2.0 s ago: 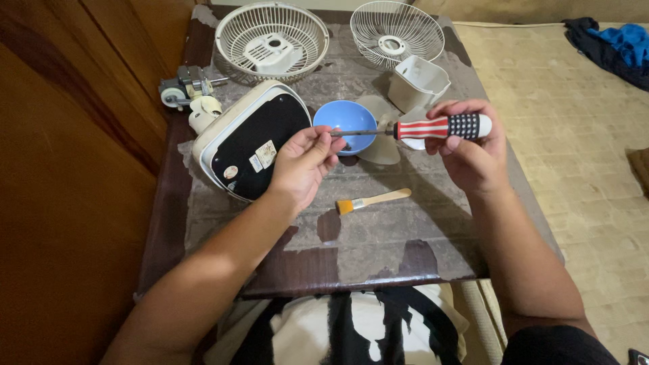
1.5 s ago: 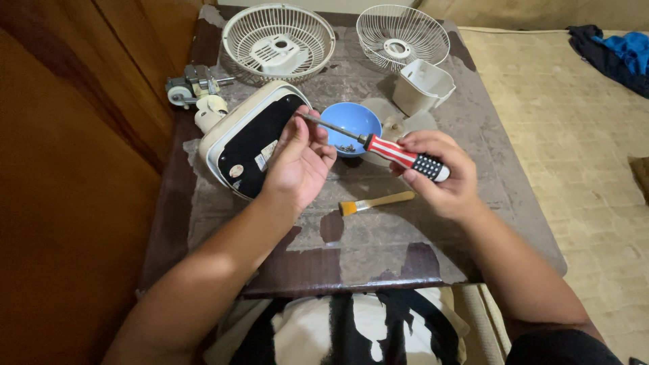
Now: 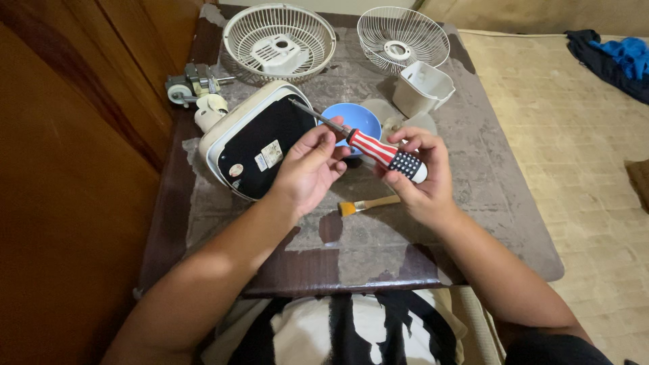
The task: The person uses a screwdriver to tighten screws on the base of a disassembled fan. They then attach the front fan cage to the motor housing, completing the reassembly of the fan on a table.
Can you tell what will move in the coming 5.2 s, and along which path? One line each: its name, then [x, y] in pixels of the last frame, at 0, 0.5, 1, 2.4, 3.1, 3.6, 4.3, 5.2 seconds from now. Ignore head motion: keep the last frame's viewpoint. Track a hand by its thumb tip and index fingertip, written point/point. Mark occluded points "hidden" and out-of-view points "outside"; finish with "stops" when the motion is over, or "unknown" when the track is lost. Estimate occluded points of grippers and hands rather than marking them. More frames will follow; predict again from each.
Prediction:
stars-and-stripes screwdriver: [365, 143] [353, 147] [406, 114] [410, 152] [395, 168] [396, 168] [370, 180] [351, 162]
left hand: [328, 137]/[337, 124] [319, 129]/[327, 123] [333, 202]/[334, 183] [339, 144]/[340, 137] [338, 143]/[335, 118] [339, 145]/[338, 128] [314, 130]/[319, 127] [294, 117]/[301, 108]
right hand: [388, 173]/[407, 145] [379, 191]/[392, 168] [437, 142]/[456, 127] [416, 156]/[399, 150] [390, 179]/[392, 168] [388, 180]/[393, 165] [381, 209]/[375, 180] [378, 197]/[360, 163]

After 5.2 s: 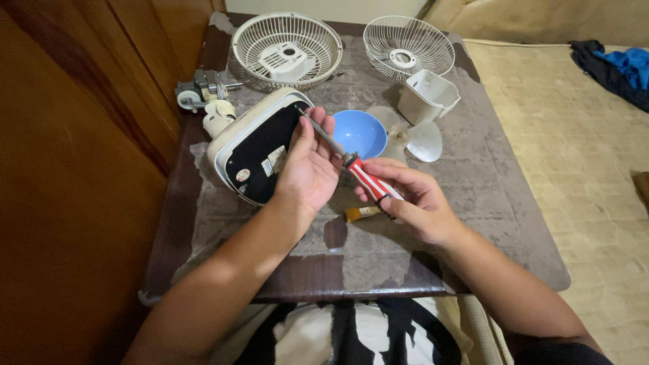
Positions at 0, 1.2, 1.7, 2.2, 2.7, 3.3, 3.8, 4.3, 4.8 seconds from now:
stars-and-stripes screwdriver: [357, 167] [359, 159] [357, 150] [352, 152] [352, 147] [368, 149] [394, 136] [386, 139] [386, 137]
white fan base with black underside: [260, 144] [260, 144] [260, 144] [260, 144] [260, 144] [283, 145] [296, 146] stops
left hand: [301, 123]/[309, 115] [334, 140]/[337, 132] [352, 154]/[355, 139] [349, 158]/[356, 144] [338, 196]/[321, 193] [288, 123]/[277, 80] [321, 110]/[307, 86] [321, 115]/[303, 87] [315, 115]/[299, 82]
right hand: [383, 202]/[366, 169] [391, 208]/[396, 165] [390, 199]/[408, 159] [385, 204]/[401, 168] [399, 189]/[413, 158] [403, 190]/[418, 163] [439, 156]/[424, 135] [430, 159]/[424, 136] [424, 162]/[423, 146]

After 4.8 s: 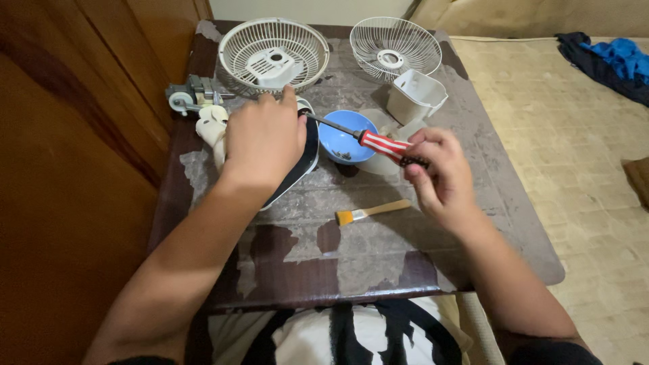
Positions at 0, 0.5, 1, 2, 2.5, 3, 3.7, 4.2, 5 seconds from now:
stars-and-stripes screwdriver: [373, 141] [370, 148] [366, 149] [366, 151] [365, 151] [364, 154] [367, 151] stops
left hand: [302, 122]/[285, 90] [297, 138]/[282, 85] stops
right hand: [412, 164]/[410, 149] [404, 168]/[405, 146] [404, 182]/[417, 147] [397, 187]/[406, 157] [403, 183]/[407, 149] [401, 200]/[423, 165] [402, 189]/[415, 158] [403, 184]/[404, 157] [403, 187]/[406, 161]

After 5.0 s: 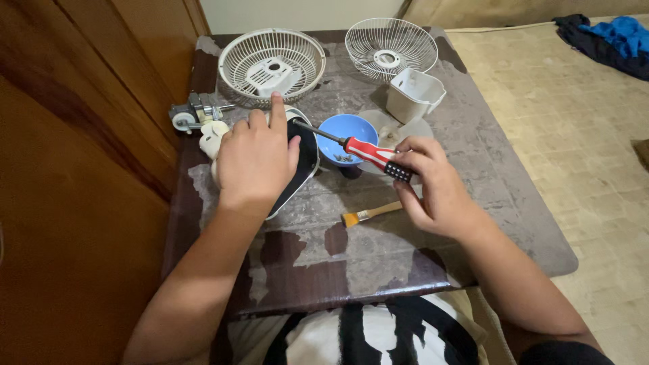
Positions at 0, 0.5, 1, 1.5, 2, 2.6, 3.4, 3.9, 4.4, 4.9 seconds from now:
stars-and-stripes screwdriver: [361, 150] [362, 146] [359, 152] [357, 139] [364, 138] [353, 148] [354, 145] [346, 147] [353, 147] [350, 142]
white fan base with black underside: [282, 162] [281, 162] [281, 161] [280, 161] [277, 163] [269, 165] stops
left hand: [296, 143]/[275, 96] [295, 144]/[274, 95] [295, 144]/[275, 96] [295, 145]/[274, 97] [268, 172]/[274, 103] [249, 173]/[269, 111] stops
right hand: [401, 184]/[400, 158] [396, 175]/[415, 143] [396, 187]/[385, 162] [396, 169]/[400, 130] [413, 164]/[376, 129] [373, 175]/[374, 150] [367, 159]/[368, 155] [359, 169]/[362, 142] [359, 182]/[366, 137] [361, 164]/[371, 150]

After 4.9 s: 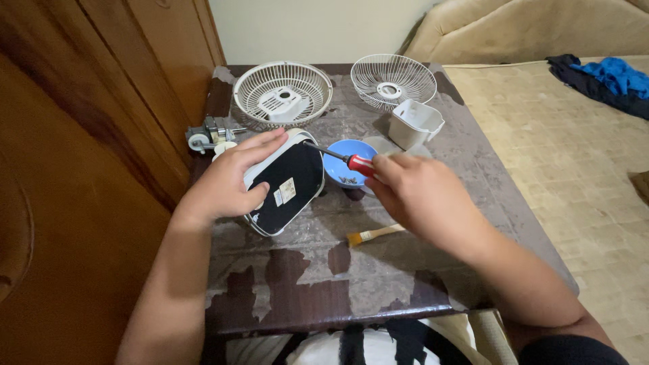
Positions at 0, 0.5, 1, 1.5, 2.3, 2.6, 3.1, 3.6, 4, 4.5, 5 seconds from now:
stars-and-stripes screwdriver: [359, 164] [358, 170] [358, 168] [368, 159] [415, 116] [401, 128] [375, 149] [378, 144] [390, 137] [396, 133] [390, 131]
small blue bowl: [350, 163] [350, 163] [350, 163] [350, 163] [353, 164] [359, 179] [357, 182] [356, 180] [353, 172] stops
left hand: [261, 189]/[286, 138] [260, 189]/[286, 138] [261, 189]/[287, 137] [263, 188]/[287, 138] [346, 213]/[349, 175] [344, 213]/[346, 211] [341, 214]/[342, 214] [344, 213]/[344, 211] [348, 212]/[348, 199] [358, 202]/[354, 183] [343, 187]/[345, 179]
right hand: [369, 184]/[378, 172] [367, 195]/[373, 168] [367, 184]/[379, 177] [389, 175]/[386, 158] [435, 79]/[426, 85] [417, 90]/[411, 95] [377, 125]/[379, 120] [385, 116]/[386, 112] [405, 102]/[403, 102] [422, 93]/[409, 96] [420, 95]/[410, 97]

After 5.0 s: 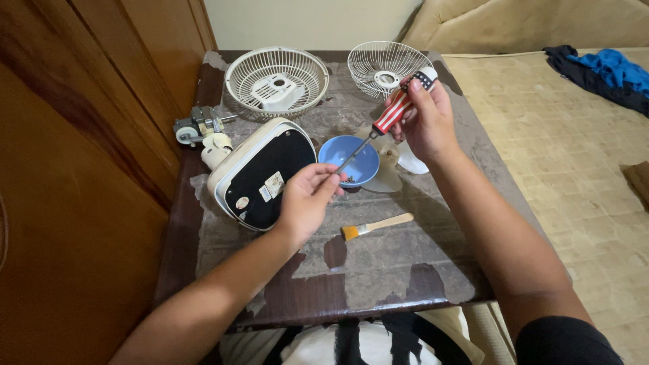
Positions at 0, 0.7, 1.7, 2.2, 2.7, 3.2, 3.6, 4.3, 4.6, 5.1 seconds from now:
stars-and-stripes screwdriver: [386, 121] [389, 117] [390, 121] [386, 123] [388, 138] [393, 142] [391, 143] [387, 159] [378, 173] [337, 242]
left hand: [337, 178]/[339, 170] [322, 169]/[323, 165] [323, 171]/[324, 168] [318, 168]/[325, 167] [315, 168]/[321, 167] [321, 172]/[326, 171] [319, 173]/[324, 173] [316, 173]/[321, 173] [303, 173]/[310, 177] [273, 224]/[285, 220]
right hand: [418, 82]/[407, 84] [426, 80]/[418, 78] [426, 91]/[419, 81] [417, 105]/[417, 84] [421, 136]/[416, 118] [425, 137]/[419, 120] [424, 140]/[417, 123] [423, 171]/[403, 149] [404, 191]/[383, 170] [350, 249]/[334, 242]

